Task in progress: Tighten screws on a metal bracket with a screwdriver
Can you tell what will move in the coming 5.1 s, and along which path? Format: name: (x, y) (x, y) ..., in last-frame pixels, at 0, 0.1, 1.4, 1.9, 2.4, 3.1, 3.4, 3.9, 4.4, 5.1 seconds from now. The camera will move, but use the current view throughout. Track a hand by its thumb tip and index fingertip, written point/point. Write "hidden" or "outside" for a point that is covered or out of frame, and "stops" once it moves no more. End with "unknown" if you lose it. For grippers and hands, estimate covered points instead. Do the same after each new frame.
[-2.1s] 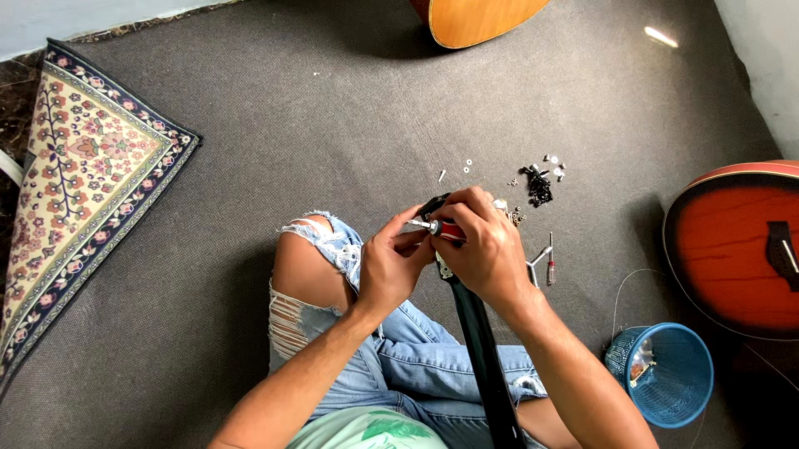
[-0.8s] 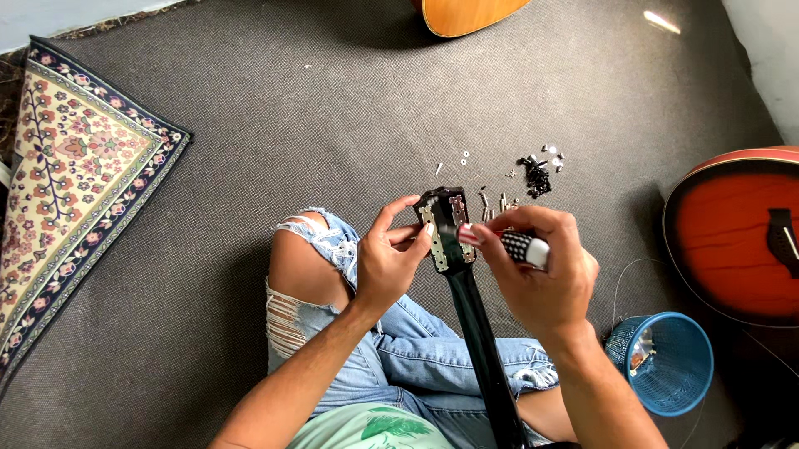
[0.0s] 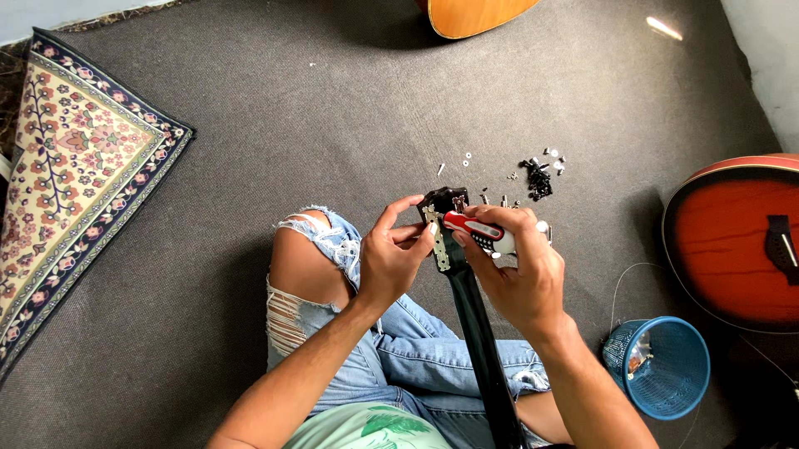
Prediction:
stars-and-stripes screwdriver: (481, 231) (481, 231) (467, 238) (442, 224) (454, 231) (448, 223) (447, 229) (447, 224) (450, 222) (441, 220)
right hand: (459, 233)/(481, 221) (459, 232)/(481, 220) (450, 241)/(460, 225) (454, 250)/(450, 222) (450, 248)/(464, 213) (450, 239)/(458, 211) (447, 249)/(453, 218) (456, 241)/(456, 218) (455, 241)/(459, 214) (447, 243)/(459, 230)

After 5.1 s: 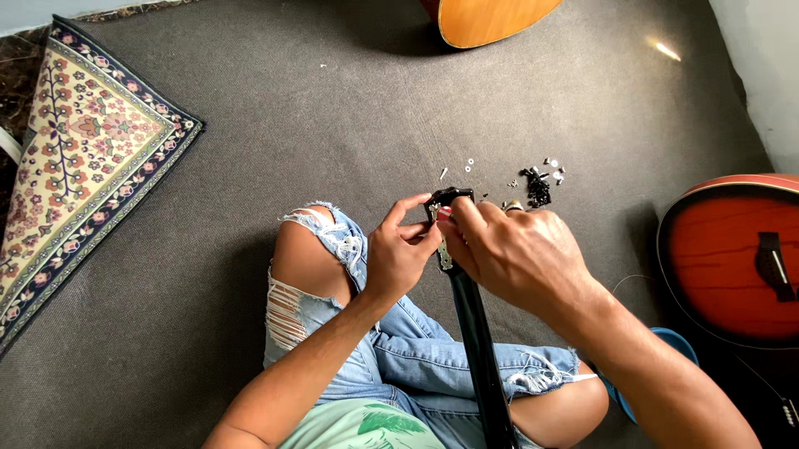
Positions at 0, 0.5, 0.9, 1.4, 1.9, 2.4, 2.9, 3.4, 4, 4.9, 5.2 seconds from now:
stars-and-stripes screwdriver: (447, 213) (444, 214) (439, 216) (439, 217) (438, 217) (442, 219) (444, 226) (514, 247) (476, 234) (444, 232) (435, 218)
right hand: (452, 236)/(464, 224) (448, 243)/(459, 217) (442, 240)/(455, 225) (444, 249)/(446, 224) (448, 254)/(452, 230) (441, 255)/(443, 234) (438, 247)/(457, 231) (524, 259)/(533, 235) (470, 247)/(480, 222) (445, 253)/(450, 224) (433, 241)/(448, 223)

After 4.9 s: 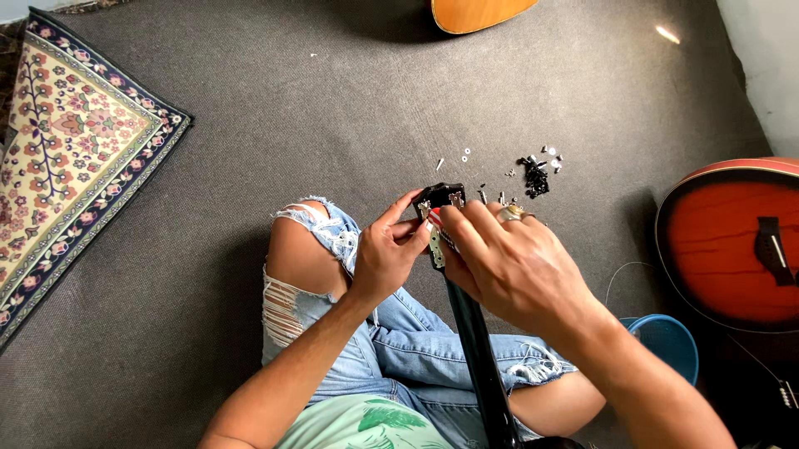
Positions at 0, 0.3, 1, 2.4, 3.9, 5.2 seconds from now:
stars-and-stripes screwdriver: (441, 227) (432, 213) (432, 218) (436, 222) (464, 280) (465, 284)
black guitar with metal tuner plates: (462, 296) (463, 296) (460, 296) (463, 306) (457, 251) (460, 248)
right hand: (442, 249)/(447, 219) (430, 237)/(445, 217) (437, 246)/(452, 222) (441, 251)/(446, 222) (456, 266)/(454, 253) (455, 268)/(456, 256)

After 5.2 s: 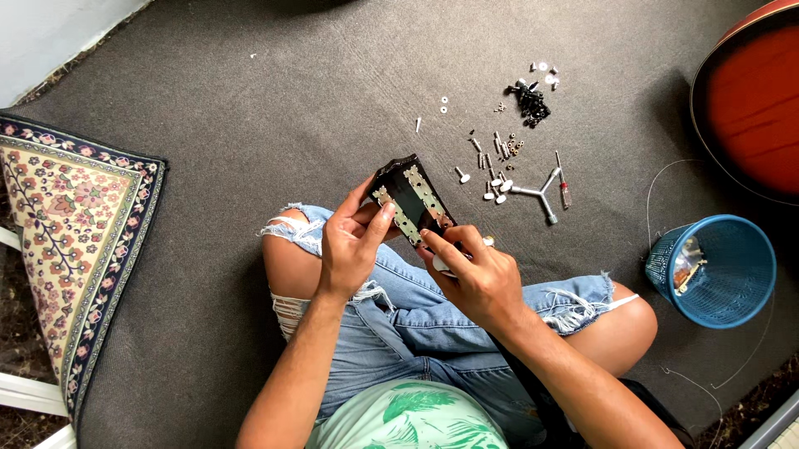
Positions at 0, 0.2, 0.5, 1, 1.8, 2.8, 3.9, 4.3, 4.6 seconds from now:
stars-and-stripes screwdriver: (442, 263) (441, 263) (441, 265) (443, 264) (425, 216) (389, 228) (405, 234) (413, 236) (405, 234)
black guitar with metal tuner plates: (428, 226) (427, 226) (427, 226) (427, 227) (442, 273) (432, 278) (429, 287) stops
right hand: (429, 249)/(423, 237) (429, 250)/(422, 238) (429, 250)/(422, 238) (428, 253)/(422, 238) (419, 225)/(427, 203) (398, 254)/(382, 219) (396, 251)/(426, 229) (405, 249)/(433, 237) (412, 258)/(421, 233)

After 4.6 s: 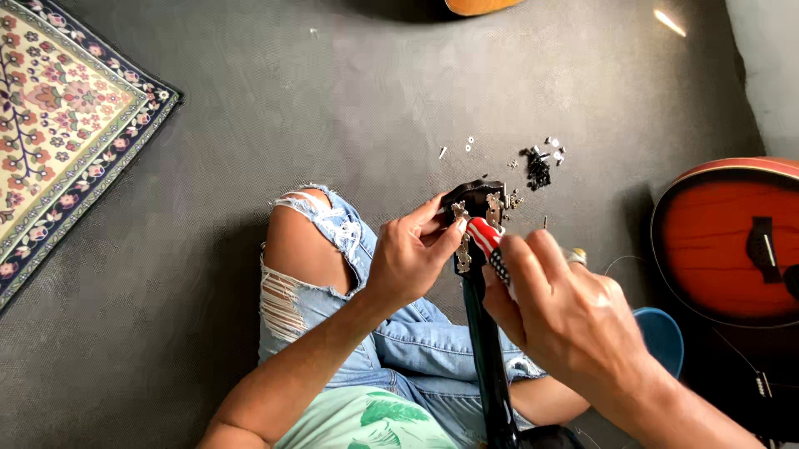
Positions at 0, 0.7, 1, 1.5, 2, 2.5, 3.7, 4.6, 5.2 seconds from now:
stars-and-stripes screwdriver: (492, 247) (483, 239) (501, 247) (550, 311) (494, 299) (491, 293) (521, 286) (524, 171) (542, 177)
black guitar with metal tuner plates: (477, 302) (478, 312) (480, 301) (495, 299) (482, 257) (481, 251) (486, 295) (458, 273) (463, 277)
left hand: (464, 224)/(464, 195) (461, 228)/(457, 196) (456, 225)/(460, 196) (460, 231)/(458, 195) (459, 237)/(459, 195) (457, 230)/(460, 197) (438, 225)/(439, 193) (409, 209)/(404, 195) (412, 209)/(410, 193)
right hand: (492, 271)/(509, 251) (475, 260)/(506, 264) (482, 262)/(532, 241) (527, 304)/(538, 290) (474, 279)/(490, 272) (469, 273)/(482, 265) (498, 269)/(506, 266) (516, 168)/(518, 169) (525, 169)/(526, 175)

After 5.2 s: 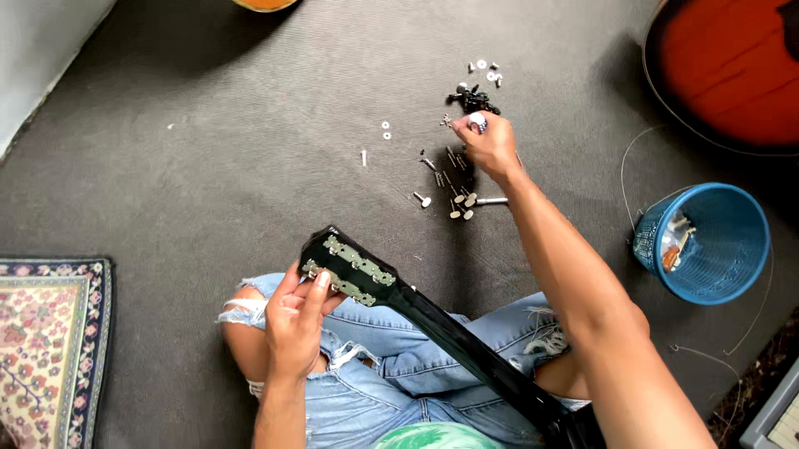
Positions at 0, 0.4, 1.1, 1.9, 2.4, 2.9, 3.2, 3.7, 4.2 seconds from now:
stars-and-stripes screwdriver: (477, 122) (466, 221) (374, 339) (356, 353) (358, 349) (365, 356) (465, 401) (417, 359) (412, 357)
black guitar with metal tuner plates: (417, 309) (415, 325) (417, 385) (431, 421) (430, 417) (415, 392) (400, 372) stops
tiny metal screw: (452, 125) (414, 233) (323, 326) (326, 326) (325, 328) hidden hidden hidden hidden
left hand: (322, 278)/(320, 254) (334, 289)/(321, 254) (327, 308)/(322, 268) (329, 313)/(322, 271) (333, 316)/(322, 271) (332, 316)/(322, 272) (326, 324)/(321, 275) stops
right hand: (454, 124)/(459, 129) (419, 238)/(416, 222) (337, 324)/(330, 328) (359, 329)/(335, 343) (338, 328)/(329, 333) (341, 340)/(327, 337) (450, 424)/(462, 336) (411, 363)/(423, 342) (406, 361)/(417, 342)

